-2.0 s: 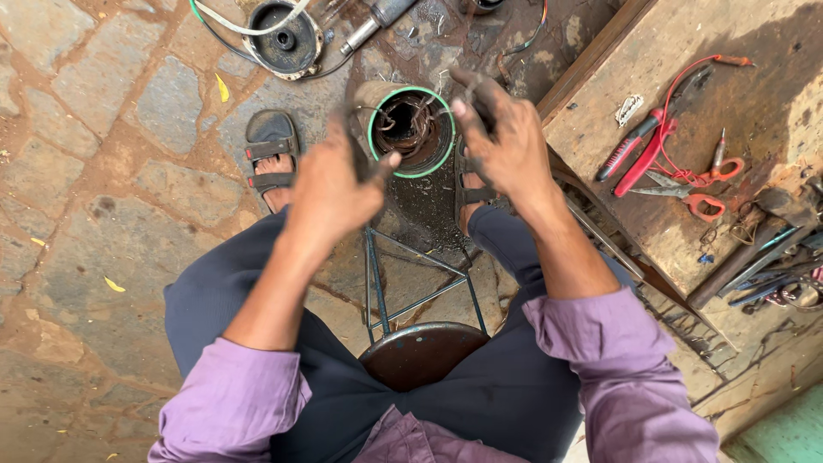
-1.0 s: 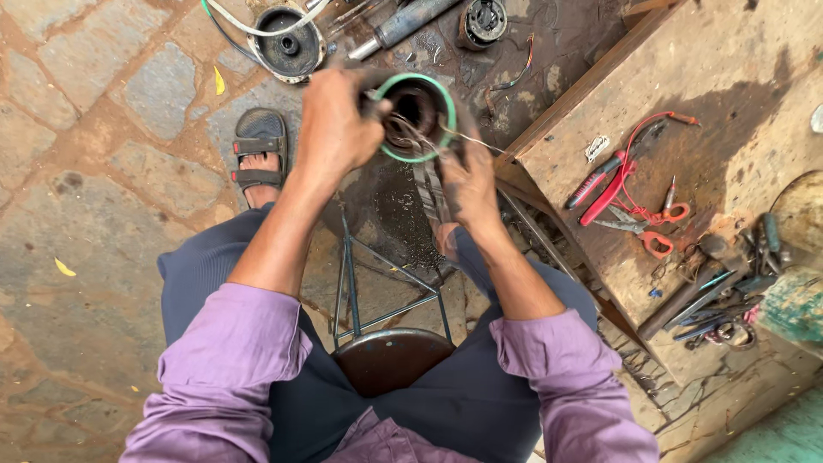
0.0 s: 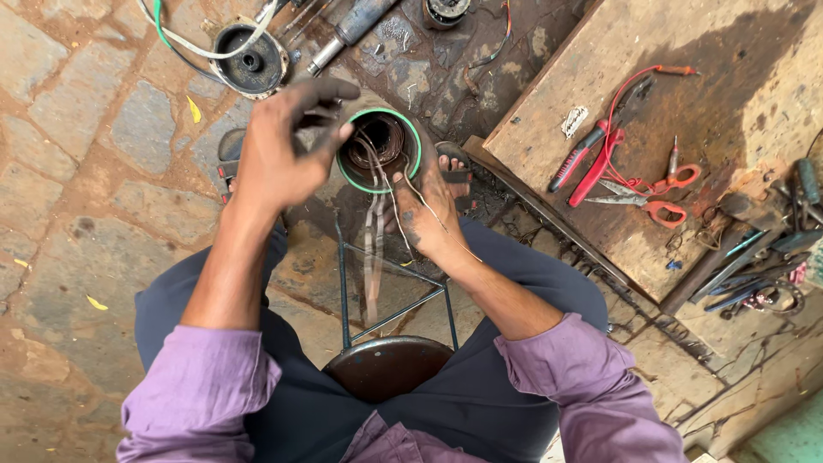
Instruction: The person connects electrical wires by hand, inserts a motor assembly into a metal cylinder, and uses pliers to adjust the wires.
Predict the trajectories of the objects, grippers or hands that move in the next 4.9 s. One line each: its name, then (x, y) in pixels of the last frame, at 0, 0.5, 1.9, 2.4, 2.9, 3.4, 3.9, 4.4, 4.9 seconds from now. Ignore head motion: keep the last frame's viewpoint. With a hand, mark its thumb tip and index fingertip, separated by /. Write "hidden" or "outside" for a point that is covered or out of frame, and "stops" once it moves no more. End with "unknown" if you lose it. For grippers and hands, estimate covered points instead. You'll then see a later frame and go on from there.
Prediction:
thin copper lead wires: (381, 199) (360, 196) (309, 123) (351, 145) (339, 134) (397, 110) (413, 104) (381, 134) (332, 152)
left hand: (349, 139)/(353, 104) (366, 171)/(373, 151) (332, 132)/(323, 132) (355, 152)/(352, 130) (352, 138)/(350, 129) (360, 184)/(357, 177) (377, 207)/(382, 188) (351, 150)/(345, 144) (341, 147)/(335, 147)
right hand: (396, 173)/(408, 142) (400, 176)/(416, 126) (409, 115)/(413, 117) (418, 117)/(435, 108) (381, 175)/(383, 144) (395, 111)/(396, 108) (403, 112)/(400, 109) (393, 137)/(390, 130) (403, 157)/(406, 157)

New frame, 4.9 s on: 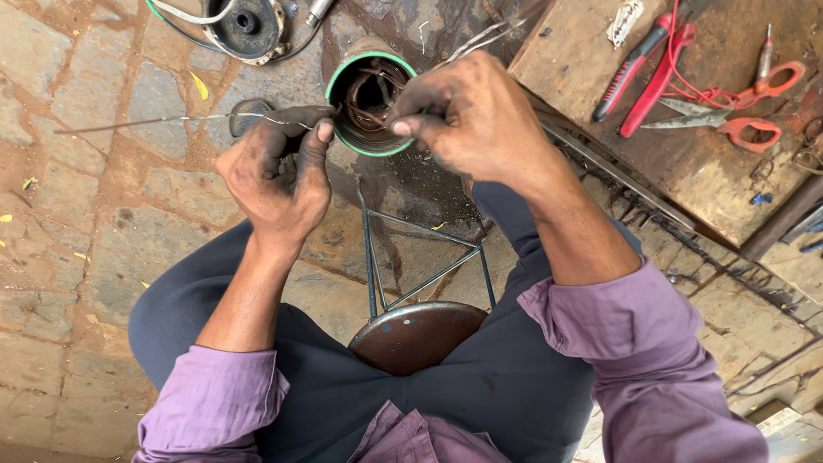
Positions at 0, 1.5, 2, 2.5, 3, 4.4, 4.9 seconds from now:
thin copper lead wires: (315, 126) (403, 111) (410, 110) (410, 106) (393, 102) (409, 115) (413, 114)
left hand: (324, 118)/(318, 119) (318, 116)/(311, 132) (318, 111)/(311, 132) (316, 113)/(313, 119) (320, 114)/(316, 122) (329, 121)/(318, 89) (323, 114)/(330, 69)
right hand: (402, 119)/(405, 119) (418, 156)/(416, 152) (427, 161)/(440, 159) (412, 158)/(419, 158) (405, 112)/(410, 127) (463, 198)/(424, 181) (501, 140)/(456, 138)

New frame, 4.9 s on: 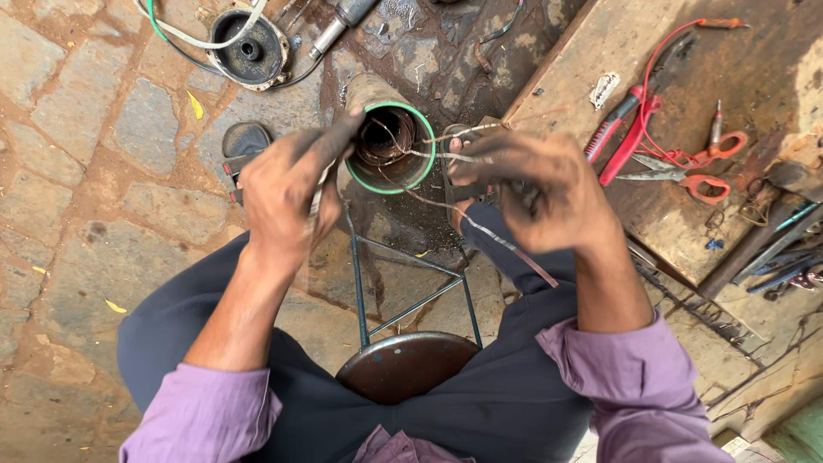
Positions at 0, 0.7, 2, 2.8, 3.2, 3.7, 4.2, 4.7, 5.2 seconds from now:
thin copper lead wires: (424, 157) (398, 142) (430, 142) (449, 135) (445, 140) (445, 138) (440, 138) (394, 184) (390, 175)
left hand: (337, 150)/(352, 111) (365, 138)/(375, 109) (421, 161)/(429, 121) (420, 156)/(412, 152) (429, 161)/(422, 144) (428, 155)/(417, 143) (417, 145)/(407, 133) (290, 101)/(309, 103) (270, 79)/(302, 83)
right hand: (502, 186)/(463, 182) (420, 146)/(417, 132) (446, 142)/(453, 126) (474, 130)/(485, 113) (472, 128)/(486, 116) (475, 138)/(480, 121) (456, 144)/(464, 124) (473, 220)/(461, 204) (453, 243)/(435, 233)

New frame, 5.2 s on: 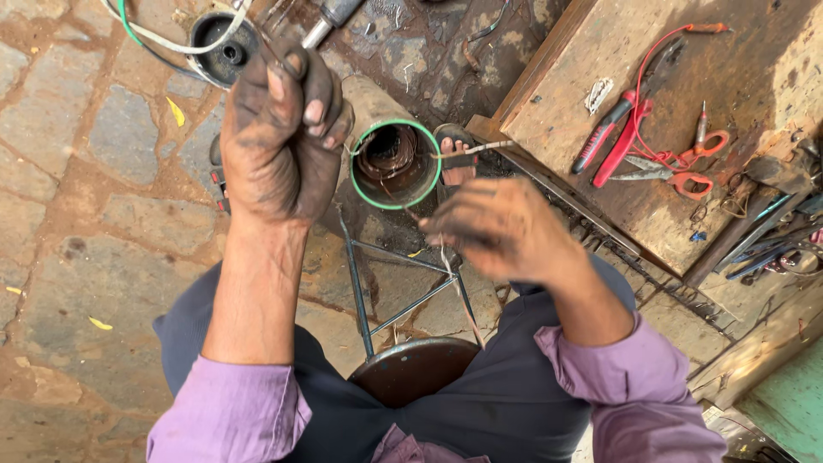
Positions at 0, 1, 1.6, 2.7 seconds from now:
thin copper lead wires: (392, 174) (394, 163) (391, 183) (425, 177)
left hand: (274, 77)/(303, 81) (270, 72)/(294, 88) (264, 76)/(284, 91) (306, 113)/(313, 82)
right hand: (451, 239)/(435, 230) (423, 265)/(409, 238) (412, 281)/(391, 239) (483, 89)/(467, 84)

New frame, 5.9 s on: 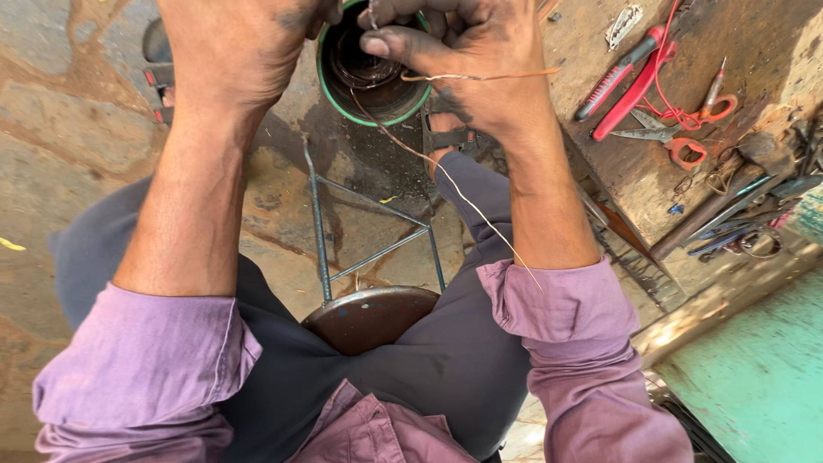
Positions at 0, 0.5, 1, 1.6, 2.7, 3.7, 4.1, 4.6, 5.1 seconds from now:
thin copper lead wires: (405, 75) (419, 45) (408, 33) (393, 39) (388, 9) (411, 9) (391, 96) (368, 112) (363, 116)
right hand: (374, 37)/(383, 11) (424, 30)/(420, 14) (421, 31)/(423, 12) (413, 27)/(413, 6) (384, 20)/outside (402, 11)/outside (387, 95)/(374, 90) (383, 181)/(358, 139) (387, 184)/(339, 140)

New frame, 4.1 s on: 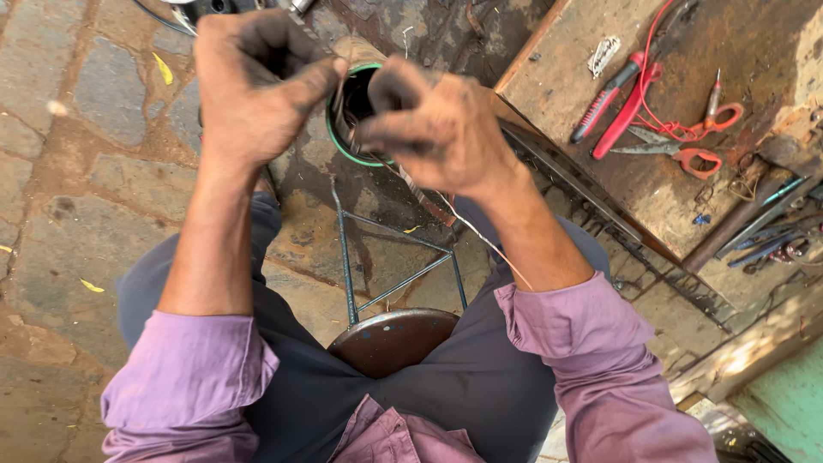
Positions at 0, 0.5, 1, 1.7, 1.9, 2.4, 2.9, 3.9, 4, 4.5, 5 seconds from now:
thin copper lead wires: (379, 141) (361, 157) (358, 160) (380, 162) (373, 167) (379, 169) (390, 143) (400, 126) (400, 132) (397, 142) (364, 165)
left hand: (336, 69)/(321, 75) (342, 57)/(327, 64) (339, 51)/(326, 58) (358, 49)/(346, 54) (359, 43)/(353, 57) (362, 44)/(360, 64) (356, 40)/(356, 53) (354, 28)/(357, 48) (353, 28)/(357, 47) (364, 28)/(372, 43) (359, 22)/(367, 40)
right hand: (376, 141)/(363, 139) (382, 214)/(354, 180) (386, 215)/(338, 182) (408, 170)/(383, 138) (402, 196)/(382, 160) (399, 173)/(398, 162) (443, 144)/(454, 129) (433, 121)/(435, 105) (425, 131)/(435, 104) (397, 230)/(406, 192) (373, 247)/(357, 197)

